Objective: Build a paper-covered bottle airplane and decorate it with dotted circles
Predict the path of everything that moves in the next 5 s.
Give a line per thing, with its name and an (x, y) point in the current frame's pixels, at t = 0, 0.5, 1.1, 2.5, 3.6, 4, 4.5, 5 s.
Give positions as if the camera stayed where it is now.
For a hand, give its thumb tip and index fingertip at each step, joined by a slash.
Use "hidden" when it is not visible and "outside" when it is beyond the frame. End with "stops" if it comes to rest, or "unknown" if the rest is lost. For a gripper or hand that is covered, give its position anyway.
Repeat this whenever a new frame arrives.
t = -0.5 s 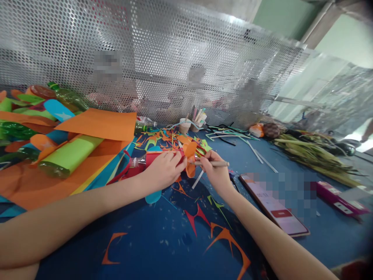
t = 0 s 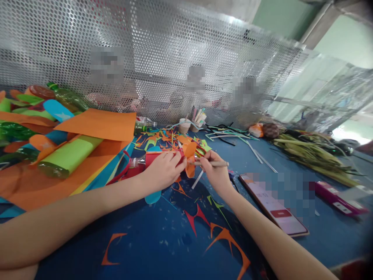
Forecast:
right hand: (201, 158)/(206, 165) (200, 158)/(205, 166) (201, 157)/(206, 164) (205, 156)/(210, 162) (205, 156)/(210, 162) (205, 156)/(211, 163) (205, 155)/(210, 163) (209, 151)/(211, 161)

